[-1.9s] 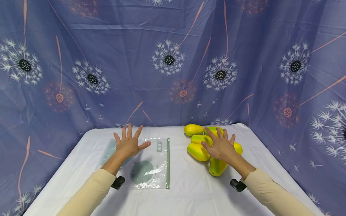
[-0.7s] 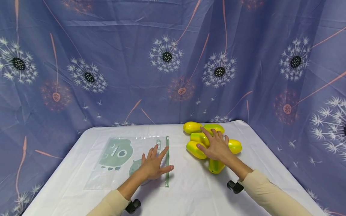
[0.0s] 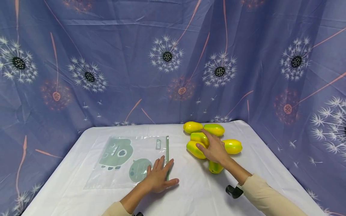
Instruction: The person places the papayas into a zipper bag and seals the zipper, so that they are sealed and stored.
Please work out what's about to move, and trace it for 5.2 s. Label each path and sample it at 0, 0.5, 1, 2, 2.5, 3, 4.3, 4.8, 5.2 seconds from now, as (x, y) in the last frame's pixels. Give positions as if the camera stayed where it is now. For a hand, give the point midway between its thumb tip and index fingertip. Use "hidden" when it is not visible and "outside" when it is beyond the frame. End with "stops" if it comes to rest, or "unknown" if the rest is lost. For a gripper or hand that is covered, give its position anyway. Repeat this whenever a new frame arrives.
left hand: (176, 172) (177, 175) (173, 171) (163, 165) (164, 167) (164, 168) (162, 162) (161, 168) (163, 170)

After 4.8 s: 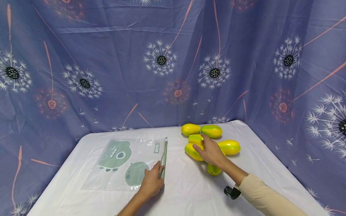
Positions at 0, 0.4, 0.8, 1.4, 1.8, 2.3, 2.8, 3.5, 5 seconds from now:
left hand: (159, 171) (161, 174) (160, 172) (159, 173) (160, 174) (159, 174) (156, 170) (153, 168) (156, 172)
right hand: (199, 140) (198, 140) (198, 141) (197, 141) (196, 142) (196, 143) (195, 145) stops

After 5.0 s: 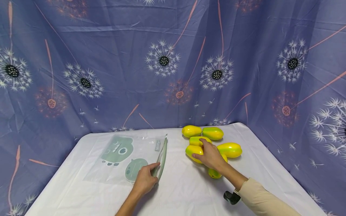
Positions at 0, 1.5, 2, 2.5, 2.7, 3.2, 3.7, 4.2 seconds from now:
yellow-green papaya: (196, 154) (196, 155) (196, 154) (196, 152) (195, 151) (189, 148) (181, 146) (170, 148)
left hand: (157, 174) (155, 168) (155, 165) stops
right hand: (197, 148) (198, 151) (199, 156) (199, 153) (198, 152) (191, 149) (182, 146) (171, 148)

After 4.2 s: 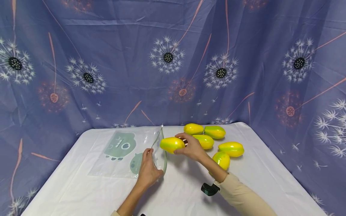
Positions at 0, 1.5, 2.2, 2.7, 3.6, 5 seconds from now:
clear zipper bag with green cartoon print: (132, 154) (132, 154) (130, 156) (126, 160) stops
yellow-green papaya: (172, 145) (163, 150) (160, 148) (157, 148) (155, 146) (155, 146)
right hand: (174, 145) (166, 150) (164, 148) (161, 149) (159, 147) (158, 150)

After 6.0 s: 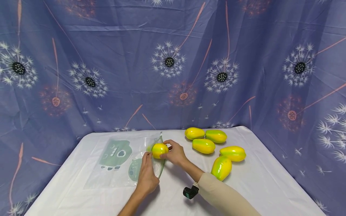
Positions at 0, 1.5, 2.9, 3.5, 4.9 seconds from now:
clear zipper bag with green cartoon print: (128, 161) (125, 164) (132, 159) (133, 157) (135, 156)
yellow-green papaya: (158, 151) (153, 147) (157, 155) (154, 156) (159, 156)
left hand: (151, 167) (152, 168) (156, 163) (155, 161) (152, 153)
right hand: (161, 151) (159, 150) (162, 156) (160, 156) (175, 147)

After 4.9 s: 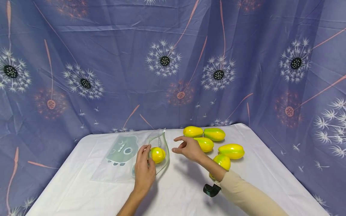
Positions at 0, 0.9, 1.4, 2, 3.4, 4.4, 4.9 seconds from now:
right hand: (173, 147) (190, 143) (199, 139) (210, 142) (222, 164) stops

